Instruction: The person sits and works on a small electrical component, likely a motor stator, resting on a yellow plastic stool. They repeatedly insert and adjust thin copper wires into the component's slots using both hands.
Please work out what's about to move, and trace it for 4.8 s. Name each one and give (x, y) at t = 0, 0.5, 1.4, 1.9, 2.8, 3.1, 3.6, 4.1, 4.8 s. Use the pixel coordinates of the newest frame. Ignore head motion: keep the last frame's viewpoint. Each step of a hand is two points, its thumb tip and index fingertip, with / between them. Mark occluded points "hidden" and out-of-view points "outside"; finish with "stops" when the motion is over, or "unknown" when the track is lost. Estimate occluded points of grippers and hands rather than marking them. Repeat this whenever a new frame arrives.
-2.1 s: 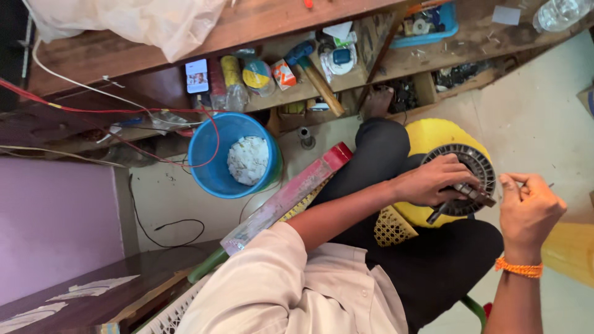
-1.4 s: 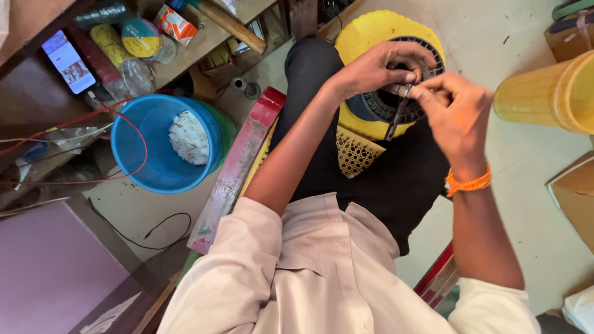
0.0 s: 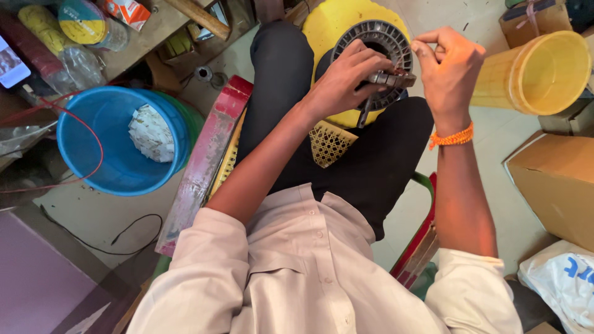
thin copper wire with guide needle: (412, 50) (393, 59) (395, 124) (409, 67) (398, 45) (379, 84) (395, 113) (404, 69) (396, 52)
left hand: (384, 90)/(394, 59) (387, 61)/(395, 59) (387, 91)/(398, 66) (384, 88)/(394, 66) (391, 64)/(403, 0) (380, 66)/(389, 60) (386, 96)/(398, 66) (382, 90)/(393, 66) (393, 66)/(406, 14)
right hand: (418, 45)/(421, 46) (400, 52)/(409, 52) (399, 126)/(402, 125) (417, 59)/(420, 61) (403, 38)/(412, 40) (380, 85)/(388, 86) (399, 113)/(403, 111) (413, 65)/(418, 68) (400, 48)/(410, 47)

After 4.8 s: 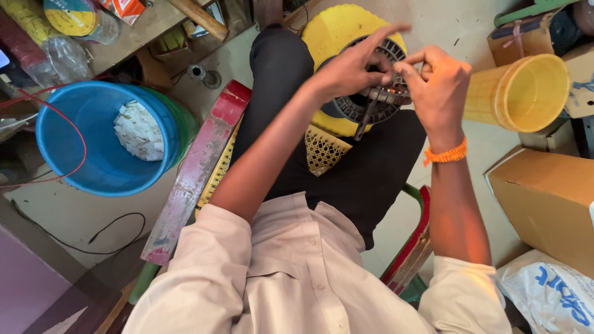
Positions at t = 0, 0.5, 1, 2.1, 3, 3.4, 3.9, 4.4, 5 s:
metal motor stator with shaft: (385, 95) (381, 92) (379, 89) (381, 95) (380, 97) (369, 92) (376, 92) (384, 94) (386, 94)
thin copper wire with guide needle: (394, 69) (364, 116) (378, 115) (395, 89) (390, 59) (374, 88) (364, 112) (381, 137) (411, 81)
left hand: (391, 82)/(406, 32) (377, 80)/(381, 76) (377, 99)/(391, 77) (375, 103)/(386, 81) (387, 83)/(379, 35) (372, 79)/(378, 77) (369, 80)/(376, 78) (374, 104)/(390, 80) (369, 102)/(386, 77)
right hand: (399, 65)/(409, 65) (367, 117)/(373, 117) (378, 113)/(380, 115) (403, 89)/(411, 95) (393, 55)/(403, 56) (381, 90)/(390, 90) (367, 114)/(371, 116) (386, 139)/(386, 139) (419, 79)/(420, 81)

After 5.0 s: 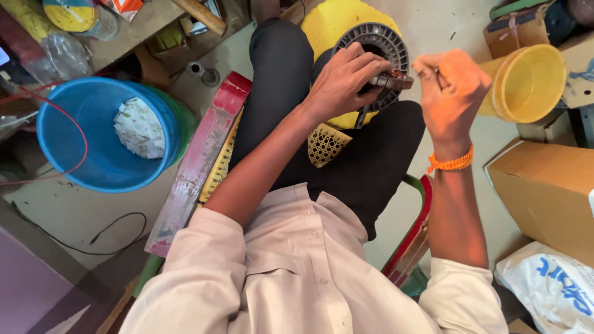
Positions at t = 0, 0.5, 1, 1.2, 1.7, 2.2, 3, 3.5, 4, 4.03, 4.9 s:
metal motor stator with shaft: (389, 81) (388, 84) (375, 81) (380, 79) (384, 84) (386, 88) (390, 89) (378, 85) (386, 87) stops
thin copper wire with guide needle: (414, 66) (395, 43) (375, 90) (378, 94) (364, 124) (407, 107) (396, 53) (374, 94) (374, 127) (378, 127) (404, 62)
left hand: (372, 90)/(389, 63) (397, 65)/(389, 47) (375, 69)/(385, 63) (378, 67)/(387, 63) (388, 74)/(390, 56) (374, 99)/(387, 73) (395, 76)/(386, 62) (372, 75)/(381, 65) (382, 105)/(394, 76) (382, 104)/(395, 75) (380, 99)/(389, 76)
right hand: (422, 64)/(423, 66) (400, 41)/(405, 37) (379, 90)/(385, 89) (382, 93)/(387, 93) (367, 125)/(367, 123) (411, 109)/(416, 107) (403, 50)/(405, 49) (379, 94)/(388, 93) (378, 127)/(379, 127) (383, 126)/(385, 127) (410, 58)/(414, 61)

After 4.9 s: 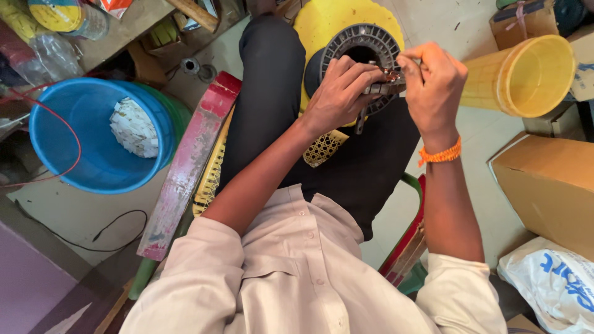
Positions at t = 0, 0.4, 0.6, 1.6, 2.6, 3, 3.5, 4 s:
metal motor stator with shaft: (384, 88) (380, 87) (377, 87) (383, 84) (384, 70) (379, 87) (376, 82) (384, 82)
thin copper wire with guide needle: (398, 61) (391, 44) (390, 46) (399, 121) (404, 32) (389, 48) (364, 108) (410, 115)
left hand: (374, 99)/(383, 75) (384, 71)/(379, 43) (383, 69)/(385, 61) (377, 96)/(387, 72) (392, 77)/(382, 17) (386, 69)/(390, 62) (369, 71)/(378, 64) (377, 93)/(388, 72)
right hand: (405, 57)/(409, 60) (395, 40)/(405, 40) (396, 39)/(405, 38) (405, 125)/(408, 123) (406, 31)/(414, 31) (393, 41)/(405, 43) (365, 110)/(372, 110) (415, 117)/(423, 119)

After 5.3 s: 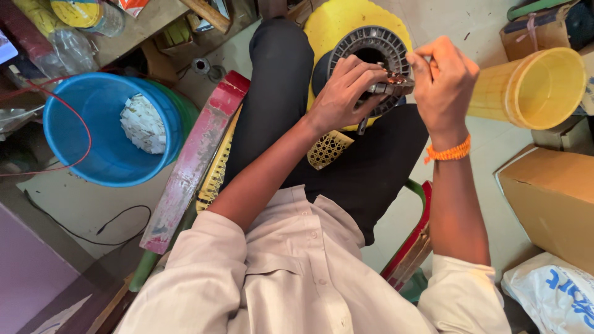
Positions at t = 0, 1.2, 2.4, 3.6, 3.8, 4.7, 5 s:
metal motor stator with shaft: (390, 88) (383, 83) (391, 87) (388, 86) (389, 87) (386, 88) (373, 85)
thin copper wire with guide needle: (407, 58) (364, 113) (403, 50) (390, 125) (408, 119) (396, 54) (378, 79)
left hand: (380, 98)/(386, 75) (381, 69)/(386, 59) (389, 86)/(387, 52) (382, 102)/(394, 70) (384, 97)/(391, 74) (397, 70)/(392, 54) (378, 71)/(383, 63)
right hand: (415, 55)/(424, 64) (366, 113)/(370, 114) (411, 48)/(417, 50) (393, 125)/(396, 124) (411, 120)/(417, 119) (397, 49)/(408, 50) (383, 79)/(393, 77)

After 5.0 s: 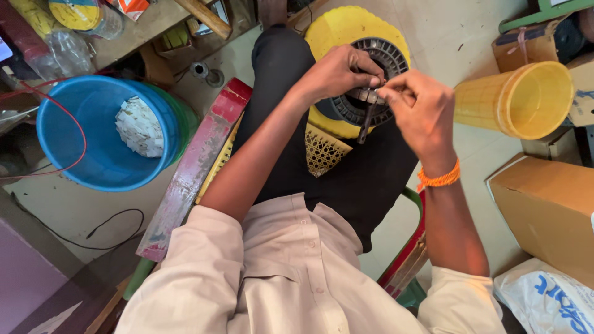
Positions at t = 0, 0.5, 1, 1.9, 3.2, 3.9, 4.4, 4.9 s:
metal motor stator with shaft: (373, 96) (381, 94) (389, 97) (389, 96) (385, 93) (386, 96) (368, 96) (364, 93)
thin copper wire with guide needle: (379, 90) (360, 129) (413, 122) (411, 63) (378, 133) (402, 80) (384, 67) (363, 101)
left hand: (378, 82)/(383, 75) (381, 81)/(383, 75) (380, 106)/(390, 85) (388, 108)/(393, 70) (383, 107)/(391, 78) (380, 105)/(389, 84) (378, 82)/(380, 72) (365, 85)/(371, 79)
right hand: (384, 91)/(394, 89) (366, 129)/(366, 128) (418, 124)/(425, 126) (416, 60)/(423, 62) (382, 133)/(383, 131) (406, 75)/(411, 76) (389, 61)/(395, 60) (366, 104)/(373, 102)

